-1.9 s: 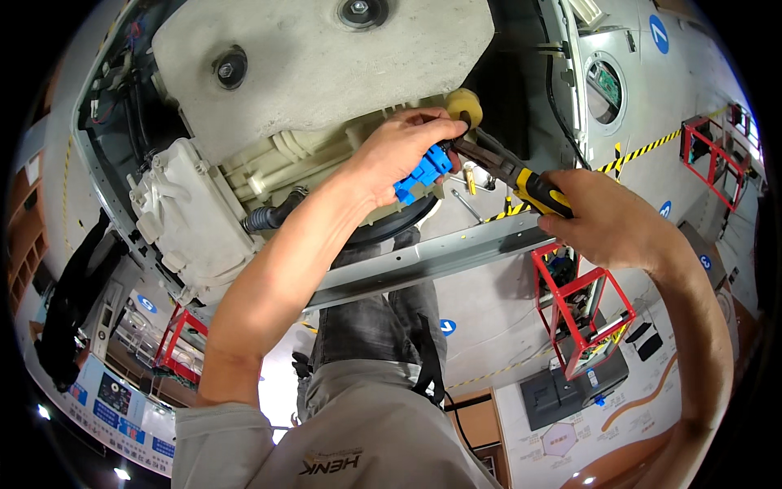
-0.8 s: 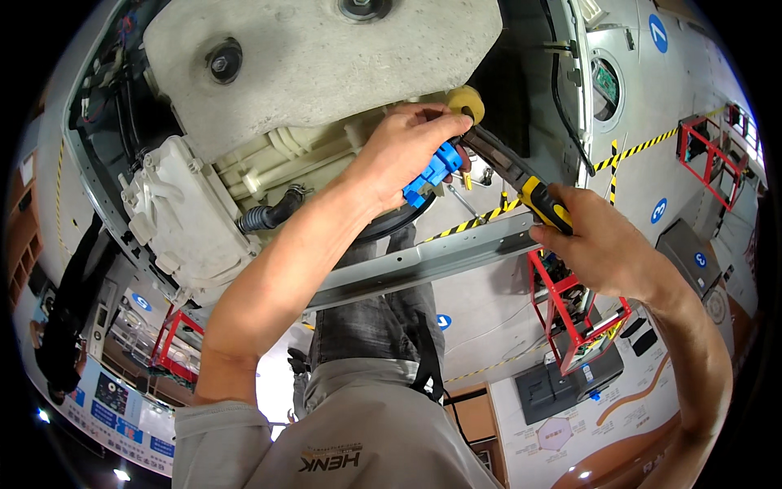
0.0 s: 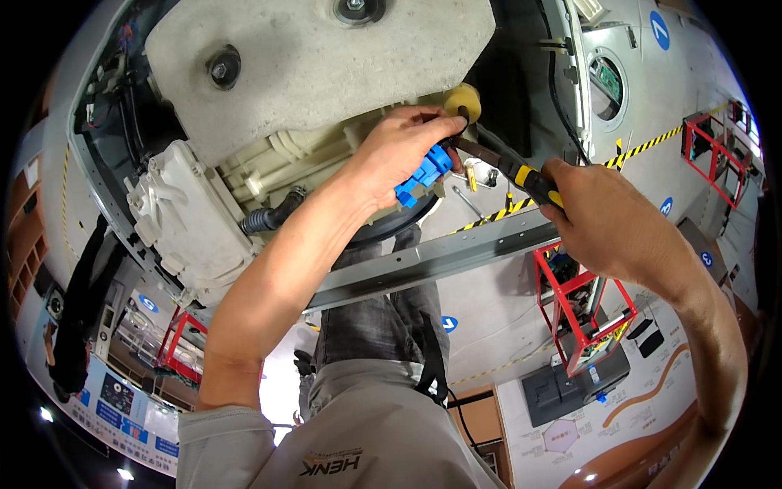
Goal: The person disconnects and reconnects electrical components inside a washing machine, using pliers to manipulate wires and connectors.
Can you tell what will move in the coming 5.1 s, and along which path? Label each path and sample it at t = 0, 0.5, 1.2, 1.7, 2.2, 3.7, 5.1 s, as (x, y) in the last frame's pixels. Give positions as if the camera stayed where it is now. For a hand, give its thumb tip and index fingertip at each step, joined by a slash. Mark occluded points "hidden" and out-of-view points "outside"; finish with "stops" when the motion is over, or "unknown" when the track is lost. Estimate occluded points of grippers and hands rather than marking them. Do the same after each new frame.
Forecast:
yellow and black pliers: (533, 183) (533, 195) (537, 194) (533, 203) (552, 208) (527, 228) (516, 224)
left hand: (464, 116)/(461, 126) (468, 123)/(460, 137) (470, 125)/(462, 132) (472, 135)/(466, 146) (481, 138)/(477, 152) (474, 126)/(468, 140) (473, 145)/(459, 161)
right hand: (549, 206)/(562, 194) (541, 229)/(556, 232) (546, 224)/(555, 205) (544, 238)/(564, 232) (542, 244)/(559, 254) (523, 259)/(536, 253) (537, 261)/(542, 245)

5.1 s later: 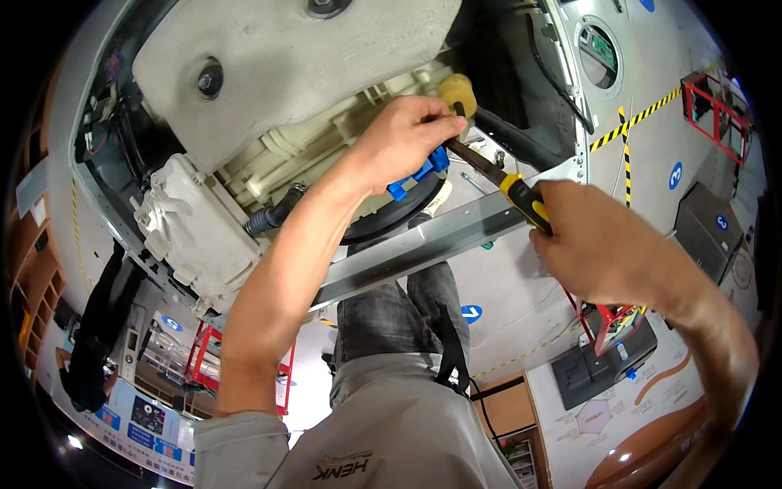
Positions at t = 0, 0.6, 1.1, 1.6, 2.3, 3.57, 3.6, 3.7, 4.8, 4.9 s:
yellow and black pliers: (520, 196) (548, 186) (528, 193) (523, 184) (531, 188) (574, 254) (583, 265) (589, 282) (519, 313) (513, 311)
blue pressure switch: (422, 171) (434, 154) (425, 143) (413, 135) (413, 133) (413, 159) (420, 161) (439, 156) (525, 38) (528, 36)
left hand: (466, 121)/(455, 140) (483, 111)/(474, 122) (479, 101)/(474, 118) (471, 94)/(468, 115) (468, 91)/(466, 118) (448, 89)/(452, 125) (447, 91)/(449, 124) (449, 91)/(450, 113) (524, 57)/(498, 19) (528, 54)/(502, 18)
right hand: (546, 232)/(551, 215) (545, 227)/(560, 228) (548, 222)/(554, 211) (545, 221)/(551, 206) (539, 218)/(550, 220) (563, 286)/(562, 271) (567, 294)/(566, 276) (574, 311)/(572, 290) (509, 325)/(509, 309) (502, 325)/(502, 309)

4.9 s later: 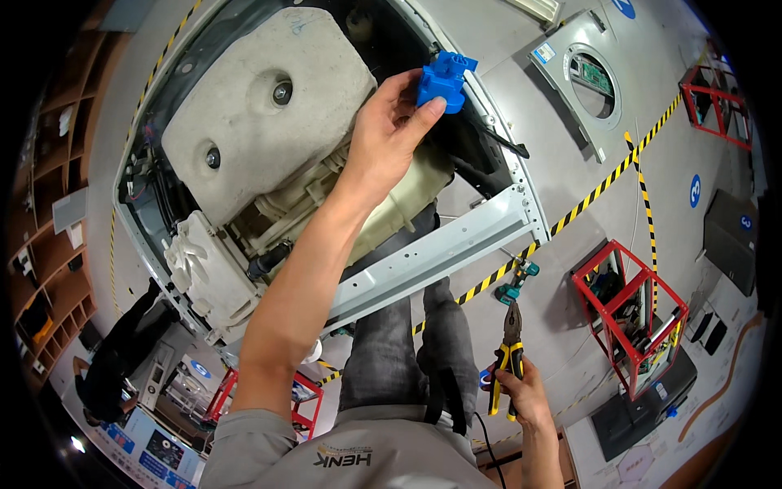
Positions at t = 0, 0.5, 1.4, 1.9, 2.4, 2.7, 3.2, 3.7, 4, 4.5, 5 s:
yellow and black pliers: (508, 358) (488, 359) (486, 355) stops
blue pressure switch: (445, 83) (426, 86) (438, 111) (436, 93) (433, 93) (434, 91) (437, 90) (428, 85) (425, 84) (427, 84) (411, 92)
left hand: (440, 100)/(425, 73) (426, 101)/(403, 72) (462, 134)/(418, 86) (443, 110)/(422, 75) (439, 110)/(419, 73) (440, 109)/(420, 70) (437, 111)/(423, 70) (442, 116)/(414, 79) (445, 117)/(416, 80) (449, 113)/(408, 89) (436, 121)/(388, 97)
right hand: (496, 373)/(498, 357) (477, 371)/(478, 358) (473, 367)/(476, 352) (471, 364)/(473, 352) stops

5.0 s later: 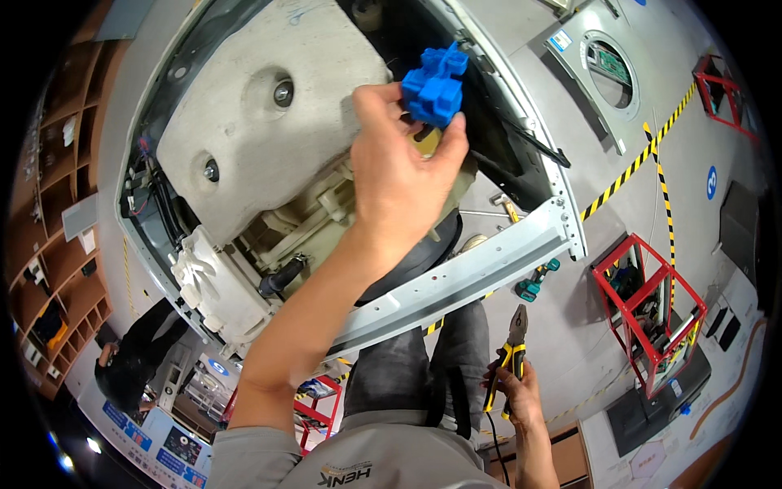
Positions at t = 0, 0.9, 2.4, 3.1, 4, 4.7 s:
yellow and black pliers: (511, 358) (224, 151) (234, 130) stops
blue pressure switch: (435, 87) (492, 209) (412, 157) (413, 146) (407, 134) (412, 143)
wire harness with white connectors: (553, 155) (553, 155) (602, 229) (547, 226) (542, 232) (539, 255)
left hand: (465, 120)/(408, 92) (470, 238)/(474, 175) (430, 185)/(409, 136) (431, 177)/(412, 128) stops
right hand: (499, 369)/(500, 360) (254, 179)/(242, 138) (604, 198)/(594, 211) (574, 232)/(563, 223) (551, 306)/(551, 290) (547, 345)/(559, 329)

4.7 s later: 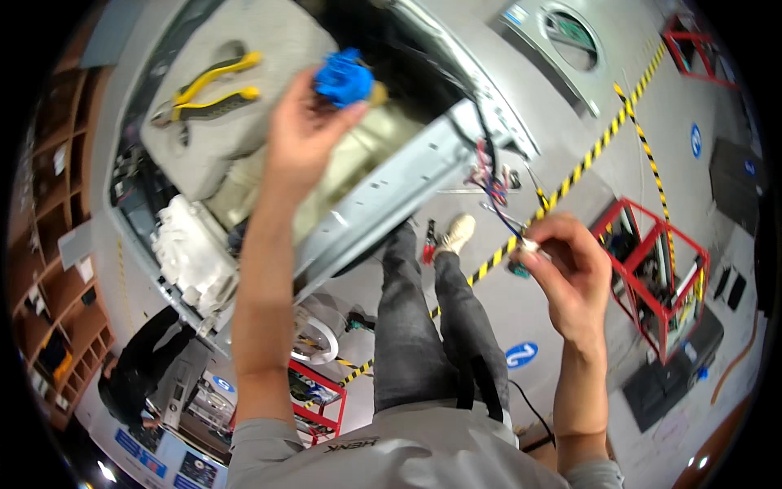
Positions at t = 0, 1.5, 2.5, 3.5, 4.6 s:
blue pressure switch: (345, 79) (346, 65) (337, 64) (339, 61) (335, 66)
wire harness with white connectors: (492, 169) (402, 133) (431, 144) (404, 126) (437, 139)
left hand: (362, 103)/(344, 69) (364, 97)/(318, 92) (367, 91)/(318, 90) (359, 96)/(317, 88) (372, 87)/(319, 84)
right hand: (520, 257)/(528, 236) (344, 99)/(353, 86) (379, 73)/(379, 55) (340, 93)/(354, 71) (388, 109)/(389, 57)

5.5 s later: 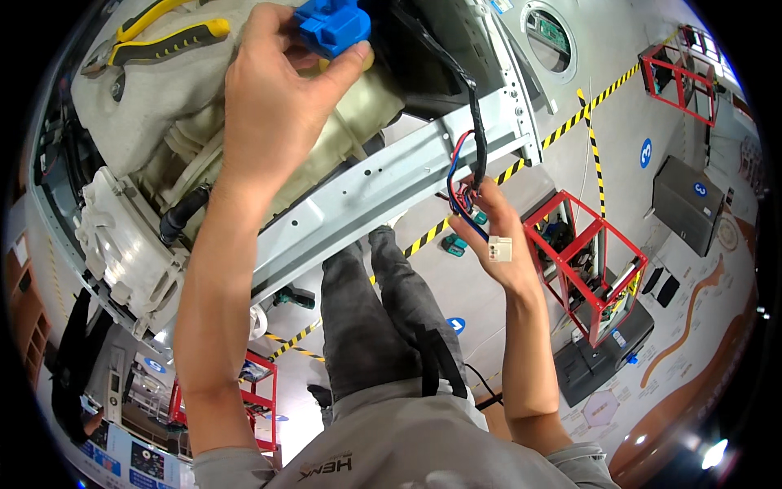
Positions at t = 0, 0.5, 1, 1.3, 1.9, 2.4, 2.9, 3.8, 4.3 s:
blue pressure switch: (332, 24) (326, 36) (335, 23) (340, 23) (335, 21) (352, 24) (350, 17) (367, 2) (361, 10)
wire harness with white connectors: (477, 171) (511, 194) (543, 195) (556, 168) (488, 158) (482, 140) (421, 215) (432, 202) (438, 213)
left hand: (360, 47)/(316, 19) (354, 43)/(313, 18) (356, 44)/(315, 24) (361, 42)/(311, 24) (364, 45)/(316, 24) (379, 53)/(341, 12) (385, 46)/(337, 19) (393, 47)/(343, 2) (383, 28)/(383, 18)
right hand: (457, 221)/(456, 187) (496, 228)/(479, 232) (555, 196)/(526, 214) (575, 170)/(544, 184) (485, 203)/(503, 194) (413, 206)/(384, 187) (359, 60)/(356, 72) (375, 49)/(392, 48) (396, 39)/(400, 49)

